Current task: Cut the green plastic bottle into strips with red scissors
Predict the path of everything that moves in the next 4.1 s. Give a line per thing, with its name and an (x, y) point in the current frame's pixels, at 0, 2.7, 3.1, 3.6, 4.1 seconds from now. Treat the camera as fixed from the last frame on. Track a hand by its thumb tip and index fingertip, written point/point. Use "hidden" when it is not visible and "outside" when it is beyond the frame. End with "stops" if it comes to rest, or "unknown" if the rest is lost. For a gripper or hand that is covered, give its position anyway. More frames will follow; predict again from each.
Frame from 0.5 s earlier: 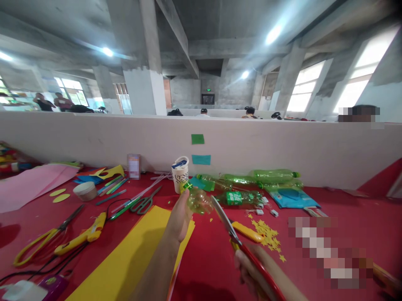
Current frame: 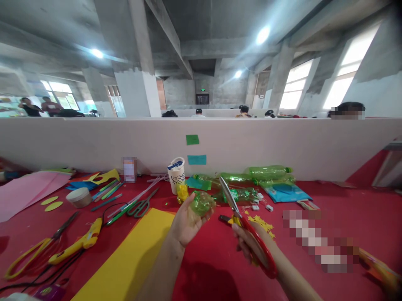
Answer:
green plastic bottle top: (202, 204) (196, 200) stops
red-handled scissors: (243, 222) (235, 248) (235, 247) (232, 250) (230, 252)
left hand: (196, 195)/(205, 195) (193, 196)/(194, 185) (191, 196)/(192, 185) (186, 191)/(191, 188) (187, 191)/(190, 188)
right hand: (232, 221)/(238, 237) (228, 252)/(241, 272) (224, 255)/(243, 274) unknown

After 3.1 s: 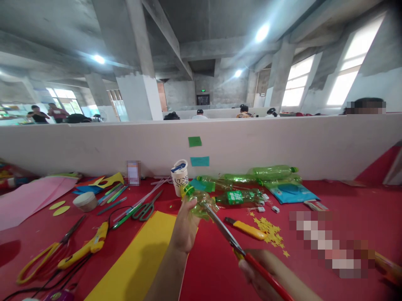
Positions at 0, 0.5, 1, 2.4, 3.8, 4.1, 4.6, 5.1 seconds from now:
green plastic bottle top: (201, 203) (198, 203) (199, 203) (198, 203) (205, 207) (204, 207) (209, 208) (208, 208)

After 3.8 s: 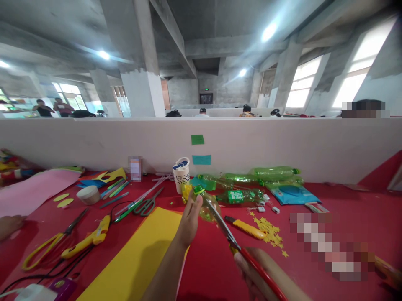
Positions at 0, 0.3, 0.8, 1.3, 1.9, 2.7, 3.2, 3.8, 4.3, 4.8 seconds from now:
green plastic bottle top: (207, 204) (206, 204) (210, 205) (209, 205) (196, 198) (198, 199) stops
left hand: (199, 195)/(198, 187) (198, 196)/(195, 186) (200, 197)/(200, 189) (200, 197)/(200, 190) (189, 190)/(197, 188) (194, 189)/(196, 185) (197, 191)/(201, 190) stops

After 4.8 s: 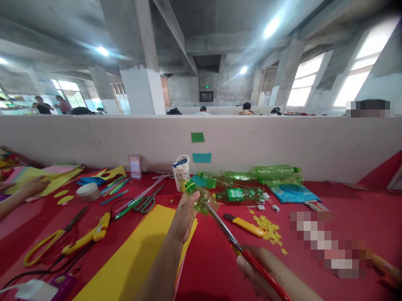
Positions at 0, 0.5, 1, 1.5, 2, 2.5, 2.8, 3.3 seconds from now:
green plastic bottle top: (201, 198) (199, 197) (201, 198) (200, 198) (202, 198) (203, 200) (203, 200) (208, 203)
right hand: (233, 251)/(249, 274) (226, 257)/(247, 274) (230, 252)/(247, 273) (225, 255)/(247, 269) (227, 252)/(245, 274) (230, 251)/(247, 272) (230, 250)/(250, 273) (232, 247)/(247, 272)

